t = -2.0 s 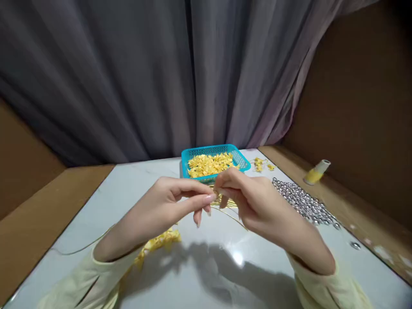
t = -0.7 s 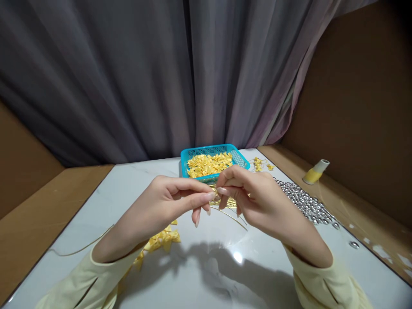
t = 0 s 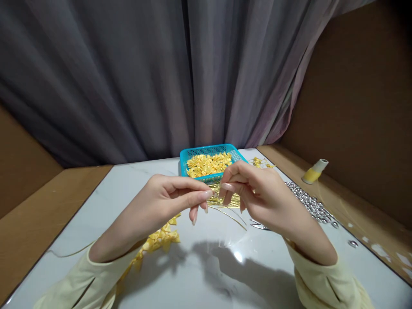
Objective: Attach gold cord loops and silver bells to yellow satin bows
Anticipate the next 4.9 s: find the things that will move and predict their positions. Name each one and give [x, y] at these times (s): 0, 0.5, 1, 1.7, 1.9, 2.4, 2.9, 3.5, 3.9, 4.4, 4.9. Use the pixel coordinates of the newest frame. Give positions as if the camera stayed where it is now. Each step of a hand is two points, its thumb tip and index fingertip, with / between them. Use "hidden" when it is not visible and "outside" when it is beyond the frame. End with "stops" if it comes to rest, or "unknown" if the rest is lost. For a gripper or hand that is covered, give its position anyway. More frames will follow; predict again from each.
left hand: [210, 195]/[211, 207] [210, 194]/[214, 197] [211, 194]/[219, 194] [214, 202]/[217, 213] [212, 199]/[214, 210] [210, 201]/[207, 217] [211, 199]/[212, 210] [213, 197]/[213, 207] [216, 193]/[213, 204] [217, 195]/[215, 204] [216, 198]/[217, 204]
right hand: [231, 187]/[228, 192] [233, 192]/[226, 194] [233, 192]/[225, 195] [216, 201]/[225, 203] [220, 199]/[225, 204] [221, 201]/[223, 204] [227, 198]/[225, 204] [233, 199]/[221, 203] stops

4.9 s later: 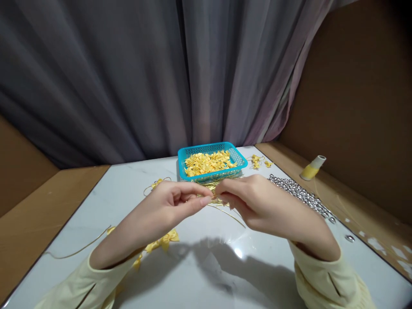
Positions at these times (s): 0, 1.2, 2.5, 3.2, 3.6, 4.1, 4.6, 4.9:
left hand: [212, 198]/[214, 203] [214, 199]/[213, 210] [215, 199]/[217, 211] [218, 201]/[218, 214] [217, 201]/[219, 209] [215, 198]/[215, 210] [211, 199]/[212, 211] [213, 199]/[212, 214]
right hand: [232, 198]/[217, 204] [238, 203]/[227, 210] [230, 203]/[222, 211] [230, 203]/[229, 213] [230, 202]/[232, 213] [229, 201]/[224, 209] [233, 199]/[228, 207] [229, 201]/[228, 209]

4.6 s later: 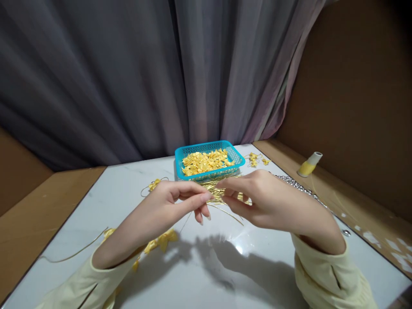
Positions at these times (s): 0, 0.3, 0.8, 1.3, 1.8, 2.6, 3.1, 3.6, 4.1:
thin gold cord: [209, 194] [214, 195] [215, 198] [216, 201] [214, 198] [213, 196] [214, 198] [244, 190] [274, 245]
left hand: [209, 198]/[210, 210] [211, 198]/[211, 213] [215, 199]/[214, 208] [215, 202]/[215, 210] [215, 196]/[213, 207] [211, 198]/[212, 208] [211, 202]/[211, 213] [213, 211]/[216, 209] [225, 245]/[231, 225]
right hand: [232, 198]/[226, 205] [227, 200]/[226, 208] [229, 200]/[230, 210] [230, 202]/[231, 211] [232, 204]/[232, 211] [226, 201]/[224, 210] [232, 202]/[226, 211] [256, 196]/[256, 205] [286, 248]/[279, 255]

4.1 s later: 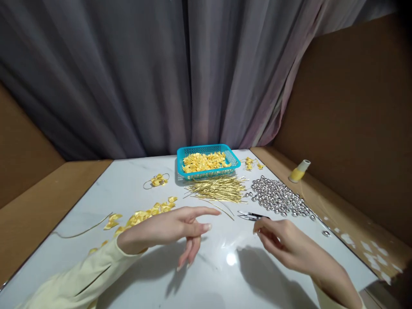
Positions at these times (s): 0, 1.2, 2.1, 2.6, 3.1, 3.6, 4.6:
thin gold cord: [254, 232] [211, 255] [229, 209] [218, 226] [227, 233] hidden hidden
yellow satin bow: [170, 203] hidden [182, 207] [208, 219] [213, 222] [218, 222] [221, 209]
left hand: [212, 225]/[220, 214] [208, 231]/[215, 201] [187, 207]/[186, 203] [207, 223]/[203, 224] [212, 225]/[209, 227] [219, 243]/[214, 235] [214, 223]/[217, 229]
right hand: [263, 234]/[257, 240] [212, 247]/[213, 261] [229, 204]/[234, 214] [219, 229]/[222, 236] [220, 227]/[227, 238] [224, 224]/[228, 233] [228, 216]/[234, 223]

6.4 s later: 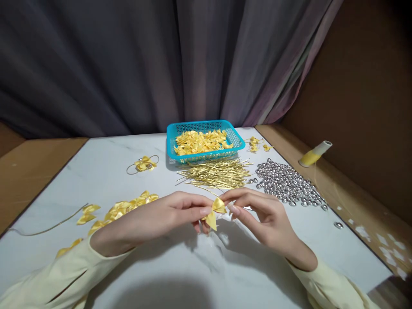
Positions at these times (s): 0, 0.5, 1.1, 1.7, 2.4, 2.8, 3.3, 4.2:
yellow satin bow: [214, 212] [216, 215] [217, 216] [217, 217] [218, 219] [217, 220] [217, 220] [218, 216]
left hand: [217, 209]/[221, 226] [219, 213]/[219, 223] [219, 215]/[220, 224] [217, 217]/[220, 224] [218, 215]/[220, 224] [217, 218]/[221, 228] [218, 220]/[221, 227] [217, 214]/[220, 222]
right hand: [232, 209]/[232, 221] [236, 214]/[235, 225] [238, 214]/[236, 226] [238, 216]/[237, 227] [242, 219]/[240, 228] [239, 219]/[237, 229] stops

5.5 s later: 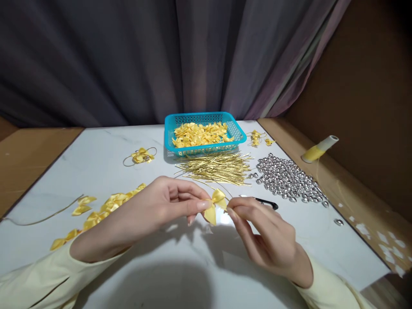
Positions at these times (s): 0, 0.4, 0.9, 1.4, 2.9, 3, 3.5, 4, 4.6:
thin gold cord: [224, 207] [222, 208] [221, 211] [219, 214] [221, 221] [221, 221] [222, 222] [225, 212] [223, 216]
yellow satin bow: [214, 206] [216, 203] [216, 208] [214, 212] [213, 221] [212, 222] [212, 222] [217, 212] [214, 216]
left hand: [214, 204]/[213, 211] [213, 203]/[214, 207] [213, 209]/[218, 215] [213, 216]/[213, 222] [214, 222]/[211, 233] [213, 221]/[209, 233] [214, 223]/[210, 233] [215, 220]/[218, 217] [217, 215]/[216, 228]
right hand: [236, 218]/[229, 225] [231, 220]/[231, 238] [232, 224]/[225, 232] [233, 228]/[225, 236] [242, 233]/[235, 246] [242, 232]/[232, 243] [243, 234]/[233, 245] [242, 224]/[235, 235] [242, 228]/[234, 240]

